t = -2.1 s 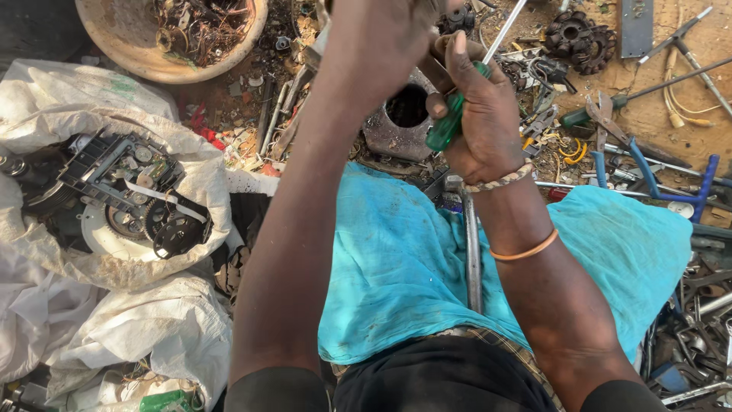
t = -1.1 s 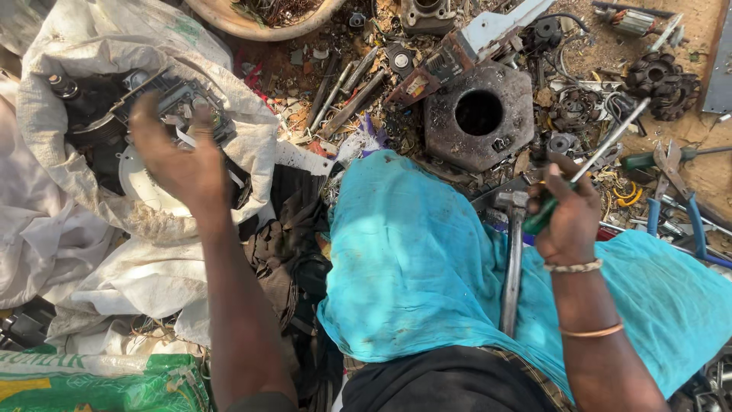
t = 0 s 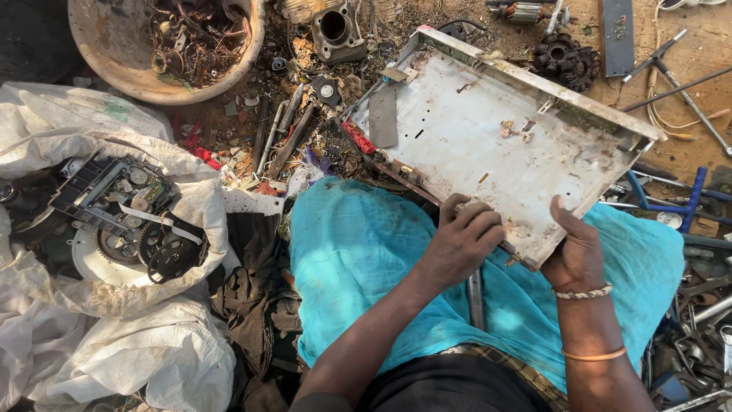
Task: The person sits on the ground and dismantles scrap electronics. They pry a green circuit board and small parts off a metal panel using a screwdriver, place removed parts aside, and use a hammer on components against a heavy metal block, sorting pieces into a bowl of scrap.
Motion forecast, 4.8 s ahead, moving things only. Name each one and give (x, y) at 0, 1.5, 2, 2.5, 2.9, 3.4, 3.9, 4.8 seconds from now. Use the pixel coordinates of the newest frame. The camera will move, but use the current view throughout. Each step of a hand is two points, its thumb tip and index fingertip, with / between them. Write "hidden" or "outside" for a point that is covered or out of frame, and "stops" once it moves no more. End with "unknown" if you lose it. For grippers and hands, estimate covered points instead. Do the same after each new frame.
steel hammer: (475, 295) (475, 295) (475, 295) (475, 295) (475, 295) (475, 295) (444, 236) (485, 217)
small white plastic piece: hidden (356, 110) (382, 126) hidden hidden hidden hidden hidden
left hand: (496, 246)/(501, 231) (358, 124)/(352, 116) (378, 136)/(377, 118) (402, 155)/(392, 116) (378, 134)/(366, 112) (378, 129)/(377, 120) (371, 127)/(369, 117) (365, 122)/(364, 116)

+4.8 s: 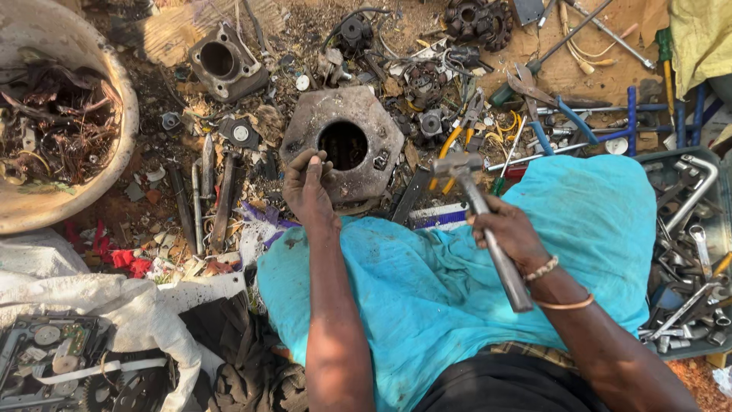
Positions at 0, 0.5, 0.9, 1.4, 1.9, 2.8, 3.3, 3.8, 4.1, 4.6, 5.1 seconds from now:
steel hammer: (483, 220) (551, 41) (521, 72) (521, 72) (521, 72) (521, 72) (521, 72) (521, 72) (521, 72) (521, 72) (540, 80)
motor armature with white disc: outside outside outside outside outside (370, 152) (370, 161) (368, 172) (368, 160) (284, 188) (307, 187)
left hand: (316, 159)/(312, 153) (302, 146)/(302, 138) (305, 146)/(305, 137) (292, 139)/(295, 127) (302, 137)/(305, 128) (365, 167)/(354, 147) (373, 177)/(353, 144) (384, 184)/(365, 148) (377, 176)/(355, 140) (293, 199)/(270, 179) (318, 199)/(292, 184)
right hand: (473, 220)/(466, 204) (523, 52)/(539, 32) (470, 100)/(475, 81) outside outside (382, 172)/(378, 128) (379, 183)/(375, 139) (371, 194)/(373, 151) (374, 168)/(383, 128) (469, 101)/(488, 82) (522, 87)/(526, 86)

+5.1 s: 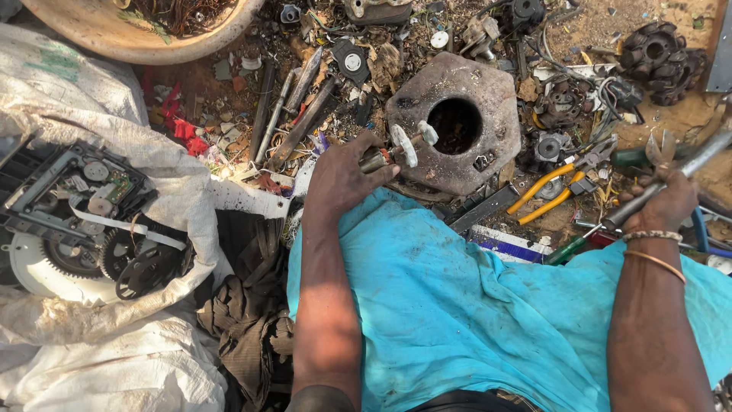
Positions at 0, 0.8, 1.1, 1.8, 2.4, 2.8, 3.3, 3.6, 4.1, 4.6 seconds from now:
steel hammer: (693, 165) (549, 171) (485, 163) (447, 170) (454, 165) (610, 205) (615, 232) (455, 170) (435, 178) (436, 176)
left hand: (397, 174)/(378, 146) (372, 172)/(361, 158) (364, 164)/(363, 155) stops
right hand: (663, 162)/(666, 163) (508, 226)/(518, 226) (480, 204)/(502, 185) (457, 209)/(472, 199) (457, 216)/(473, 204) (538, 170)/(557, 178) (540, 228)/(551, 220) (464, 209)/(485, 209) (445, 202)/(470, 197) (455, 194)/(477, 191)

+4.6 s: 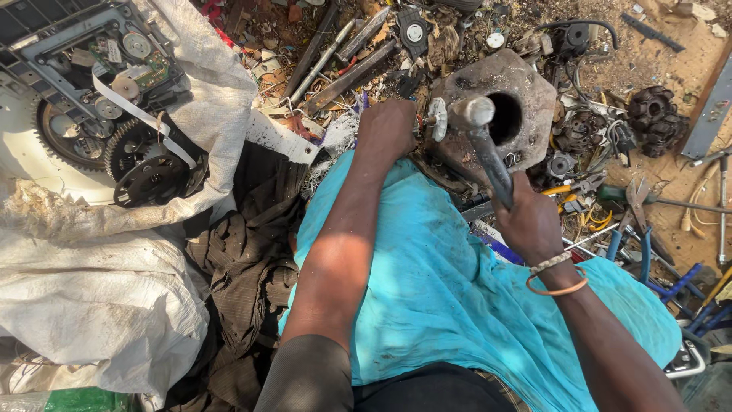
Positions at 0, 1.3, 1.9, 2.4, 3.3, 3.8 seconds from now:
steel hammer: (488, 158) (508, 213) (542, 163) (601, 157) (487, 168) (492, 169)
left hand: (401, 132)/(403, 124) (395, 123)/(406, 113) (411, 116)/(414, 115) (404, 120)/(412, 114) (410, 125)/(414, 117) (410, 126)/(413, 120)
right hand: (494, 181)/(516, 182) (477, 231)/(483, 242) (511, 188)/(528, 194) (556, 205)/(563, 215) (481, 200)/(505, 206) (488, 196)/(506, 201)

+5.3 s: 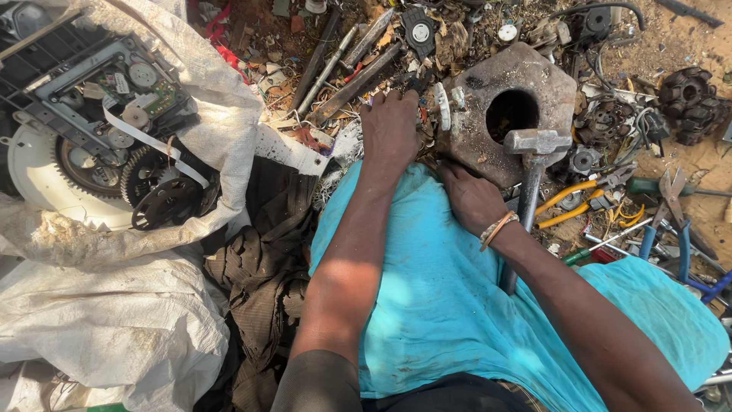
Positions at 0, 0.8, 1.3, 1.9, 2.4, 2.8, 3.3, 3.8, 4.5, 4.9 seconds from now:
steel hammer: (527, 200) (527, 200) (527, 200) (527, 200) (527, 200) (527, 200) (527, 200) (593, 186) (592, 170) (525, 185)
motor armature with white disc: (431, 109) (436, 112) (434, 110) (438, 110) (439, 114) (442, 120) stops
left hand: (412, 134)/(409, 106) (415, 134)/(413, 107) (410, 127)/(411, 108) (412, 121)/(416, 109) (410, 121)/(422, 105) (414, 117)/(423, 109) (418, 121)/(421, 122) stops
right hand: (451, 185)/(439, 163) (450, 188)/(436, 165) (457, 187)/(457, 179) (455, 101)/(455, 2) (491, 123)/(508, 94) (460, 139)/(465, 105) (535, 157)/(587, 147) (581, 208)/(571, 208) (561, 206)/(606, 170) (518, 215)/(531, 194)

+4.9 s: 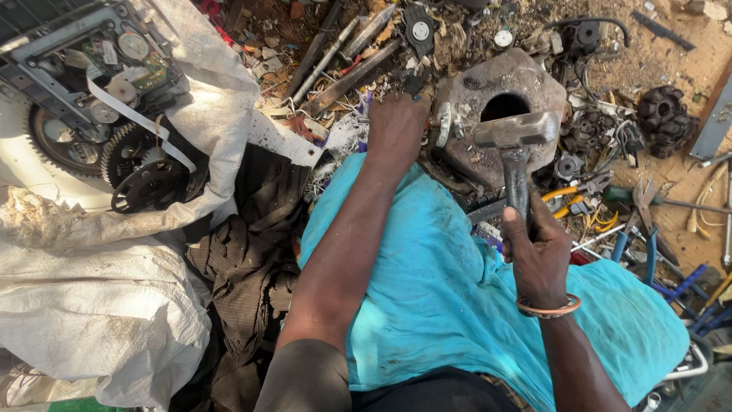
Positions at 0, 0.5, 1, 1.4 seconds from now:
steel hammer: (516, 185) (511, 233) stops
motor armature with white disc: (435, 124) (424, 103) (426, 98) (430, 103)
left hand: (413, 119)/(417, 119) (397, 115)/(405, 99) (399, 109)/(405, 97) (407, 107)/(411, 98)
right hand: (507, 214)/(519, 195) (510, 174)/(518, 165) (471, 123)/(474, 115) outside

